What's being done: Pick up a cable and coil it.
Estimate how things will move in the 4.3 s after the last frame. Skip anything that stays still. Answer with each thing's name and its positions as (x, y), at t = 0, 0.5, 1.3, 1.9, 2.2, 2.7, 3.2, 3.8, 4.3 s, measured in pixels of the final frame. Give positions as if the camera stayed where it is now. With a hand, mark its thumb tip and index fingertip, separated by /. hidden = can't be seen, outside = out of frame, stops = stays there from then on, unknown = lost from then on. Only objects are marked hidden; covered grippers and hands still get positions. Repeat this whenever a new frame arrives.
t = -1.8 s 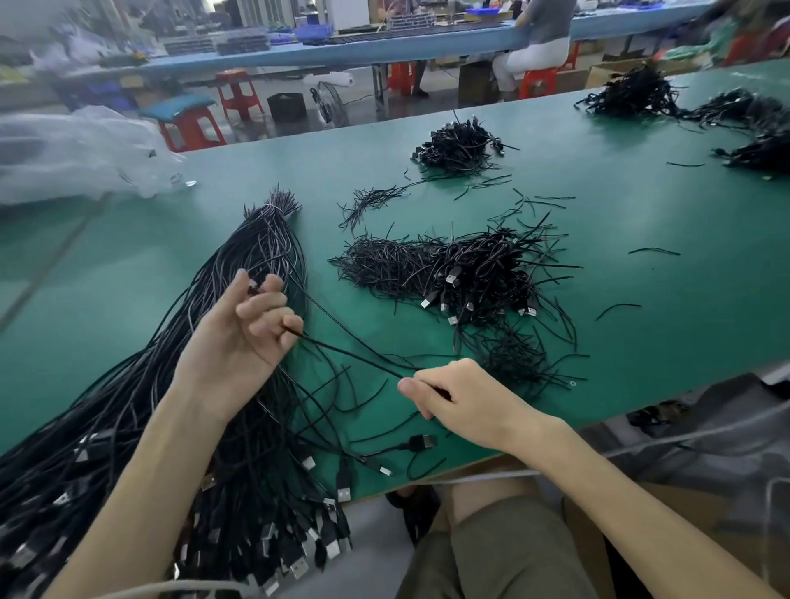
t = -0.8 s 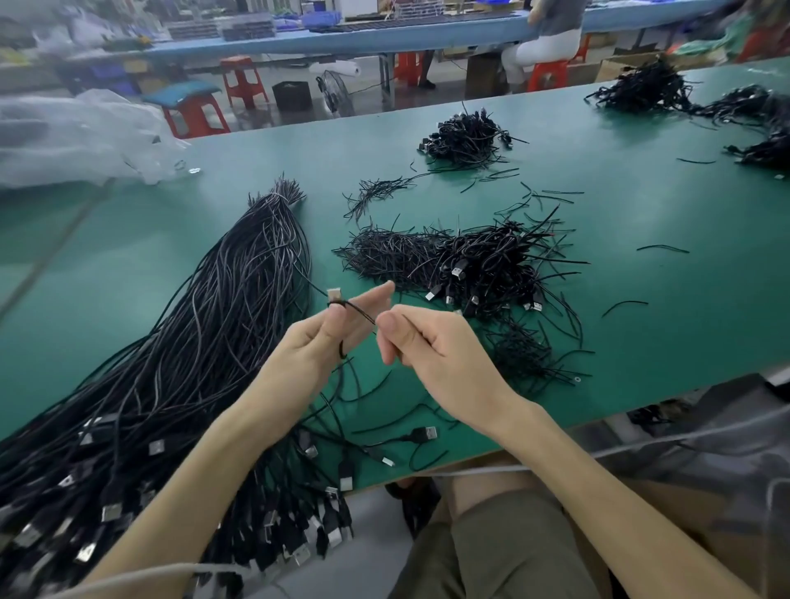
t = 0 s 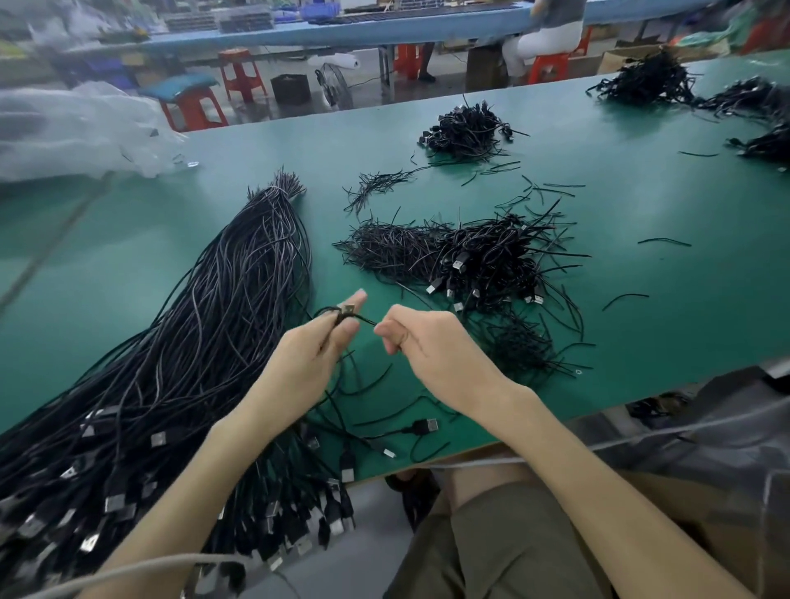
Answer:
black USB cable: (346, 317) (367, 310) (358, 320) (376, 331) (388, 339) (380, 328) (379, 318) (395, 342) (366, 308)
left hand: (353, 317)/(366, 297) (379, 294)/(373, 358) (353, 273)/(374, 316) (372, 295)/(385, 338) (385, 303)/(393, 345) (372, 325)/(365, 320) (365, 313)/(369, 309) (402, 350)/(374, 371) (361, 311)/(361, 346)
right hand: (380, 319)/(396, 352) (392, 332)/(399, 351) (365, 340)/(363, 353) (356, 357)/(360, 309) (363, 363)/(369, 327) (378, 344)/(373, 327) (401, 342)/(391, 304) (420, 355)/(401, 349) (462, 334)/(475, 331)

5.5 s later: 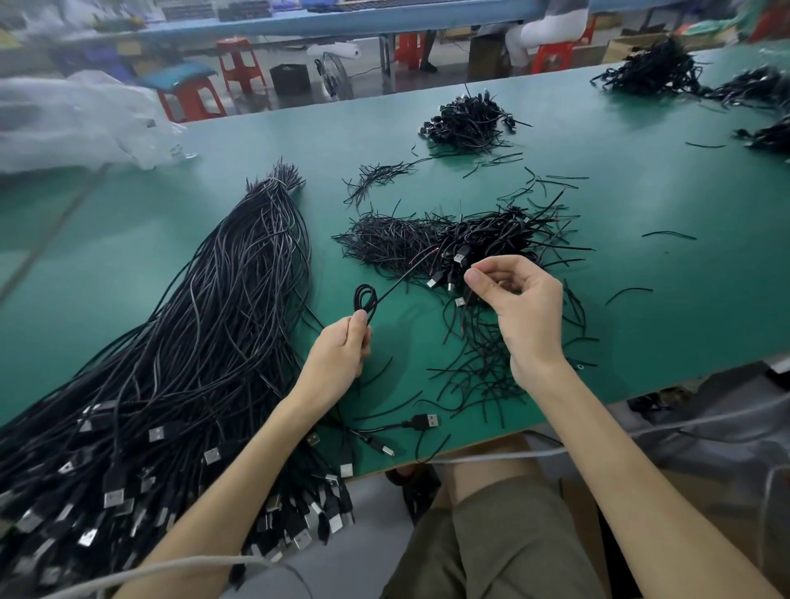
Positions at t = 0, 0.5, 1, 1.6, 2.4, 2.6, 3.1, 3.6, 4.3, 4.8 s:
black USB cable: (364, 306) (366, 307) (367, 305) (380, 311) (387, 328) (384, 326) (376, 324) (373, 315) (383, 315) (380, 312)
black twist tie: (470, 279) (457, 293) (391, 313) (368, 310) (377, 345) (376, 343) (375, 341) (369, 331) (392, 325) (388, 316)
left hand: (362, 310)/(363, 346) (363, 310)/(363, 348) (364, 305)/(364, 344) (368, 312)/(363, 351) (375, 326)/(361, 361) (373, 323)/(362, 359) (362, 317)/(356, 357) (359, 307)/(360, 354) (386, 328)/(370, 304) (375, 278)/(381, 283)
right hand: (466, 273)/(474, 269) (456, 276)/(463, 271) (396, 312)/(401, 306) (378, 324)/(396, 300) (378, 349)/(376, 329) (378, 347)/(381, 332) (379, 343)/(379, 332) (376, 330)/(377, 336) (390, 327)/(400, 334) (409, 313)/(407, 324)

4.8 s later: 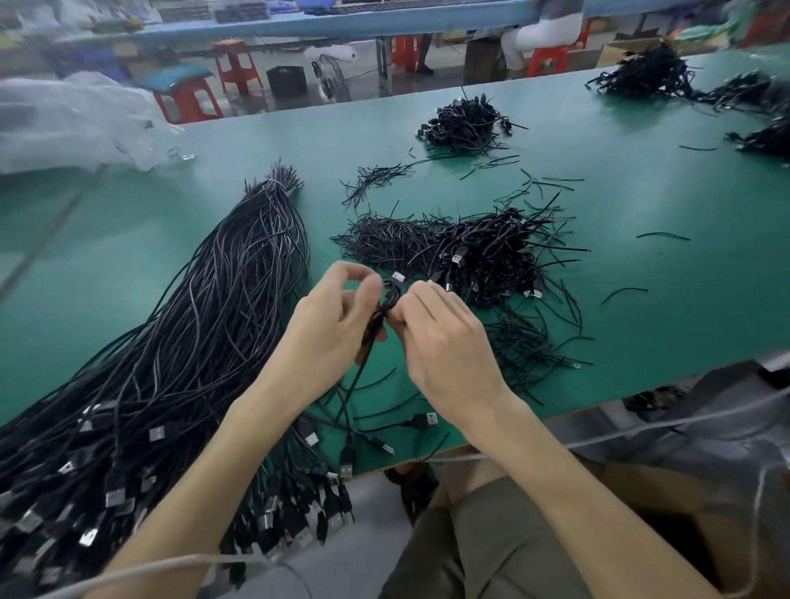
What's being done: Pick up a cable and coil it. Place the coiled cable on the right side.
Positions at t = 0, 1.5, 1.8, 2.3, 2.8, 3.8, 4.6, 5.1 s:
black USB cable: (380, 311) (386, 317) (385, 329) (418, 292) (475, 253) hidden hidden hidden
black USB cable: hidden hidden hidden hidden hidden (384, 325) (364, 350) (391, 343)
left hand: (375, 278)/(381, 283) (401, 300)/(363, 335) (400, 287)/(385, 345) (339, 302)/(339, 307) (282, 297)/(267, 310) (337, 342)/(318, 366) (280, 270)/(269, 284) (352, 363)/(346, 406)
right hand: (409, 313)/(406, 323) (415, 323)/(413, 330) (421, 313)/(417, 326) (413, 291)/(418, 286) (455, 265)/(486, 228) (432, 314)/(408, 321) (392, 367)/(396, 392) (404, 334)/(433, 364)

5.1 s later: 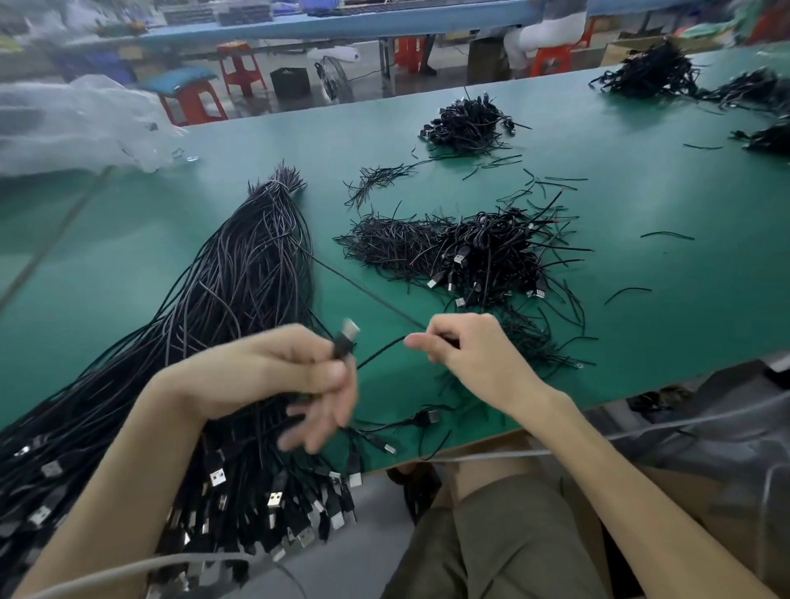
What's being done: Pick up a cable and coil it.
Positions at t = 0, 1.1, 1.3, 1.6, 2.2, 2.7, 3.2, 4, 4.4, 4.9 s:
black USB cable: (393, 343) (342, 303) (312, 323) (357, 340) (326, 313) (368, 332) (380, 343) (398, 338) (398, 302) (389, 319)
left hand: (354, 363)/(348, 406) (340, 308)/(355, 294) (294, 277)/(331, 287) (358, 348)/(355, 388) (311, 285)/(340, 313) (372, 319)/(393, 348) (373, 316)/(381, 348) (392, 343)/(389, 341) (395, 307)/(396, 312) (399, 319)/(404, 313)
right hand: (406, 334)/(435, 364) (368, 305)/(376, 349) (343, 350)/(358, 389) (364, 322)/(370, 349) (351, 330)/(348, 350) (362, 355)/(360, 304) (362, 362)/(376, 352) (374, 362)/(379, 330) (389, 326)/(409, 320) (411, 342)/(409, 343)

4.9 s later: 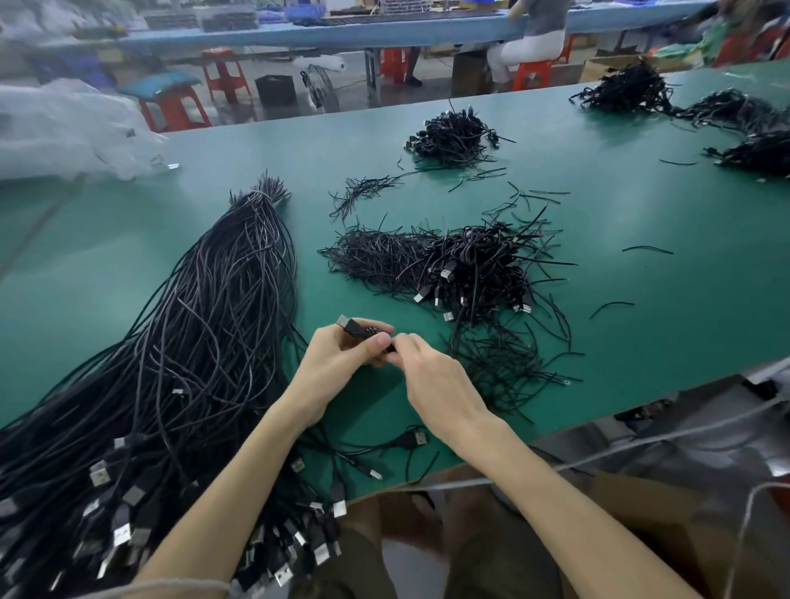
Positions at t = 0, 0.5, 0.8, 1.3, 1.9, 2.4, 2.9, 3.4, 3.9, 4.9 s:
black USB cable: (375, 336) (373, 340) (367, 333) (401, 343) (375, 310) (374, 310) (369, 308) (375, 311) (368, 315) (376, 325)
black twist tie: hidden hidden hidden hidden hidden (447, 340) (444, 317) (379, 304) (367, 318) (366, 339)
left hand: (385, 336)/(390, 330) (381, 340)/(386, 339) (375, 333)/(377, 332) (399, 341)/(390, 366) (366, 310)/(371, 337) (367, 310)/(370, 339) (364, 308)/(367, 337) (370, 305)/(370, 340) (360, 310)/(365, 336) (372, 314)/(399, 340)
right hand: (398, 359)/(396, 361) (391, 351)/(398, 358) (398, 350)/(391, 340) (431, 344)/(412, 345) (451, 364)/(462, 348) (444, 333)/(451, 337) (443, 304)/(449, 307) (382, 298)/(392, 303) (384, 319)/(386, 314) (362, 343)/(363, 318)

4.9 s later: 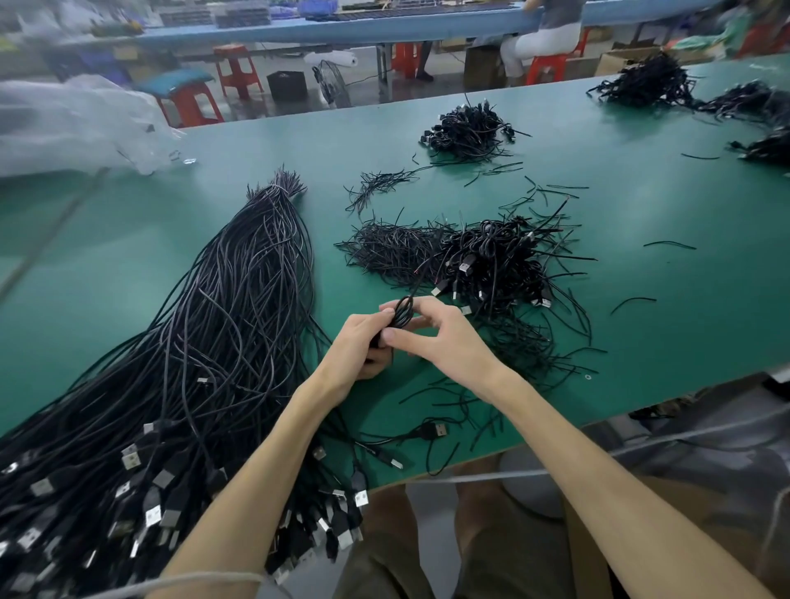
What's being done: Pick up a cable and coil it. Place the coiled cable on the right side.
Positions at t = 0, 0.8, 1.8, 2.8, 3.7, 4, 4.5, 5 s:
black USB cable: (396, 317) (394, 314) (403, 311) (405, 323) (408, 332) (512, 252) (517, 246) (517, 246)
black twist tie: (386, 331) (400, 330) (412, 308) (415, 316) (418, 323) hidden hidden hidden
black USB cable: hidden hidden hidden hidden hidden hidden (311, 322) (389, 344)
left hand: (392, 306)/(420, 332) (382, 298)/(372, 338) (393, 307)/(399, 309) (413, 290)/(413, 306) (392, 299)/(380, 341) (295, 317)/(262, 303) (302, 294)/(289, 310) (405, 341)/(401, 356)
right hand: (383, 335)/(383, 310) (393, 341)/(387, 325) (415, 305)/(418, 315) (427, 317)/(433, 328) (428, 318)/(431, 327) (522, 247)/(517, 246) (461, 288)/(451, 267) (404, 358)/(379, 328)

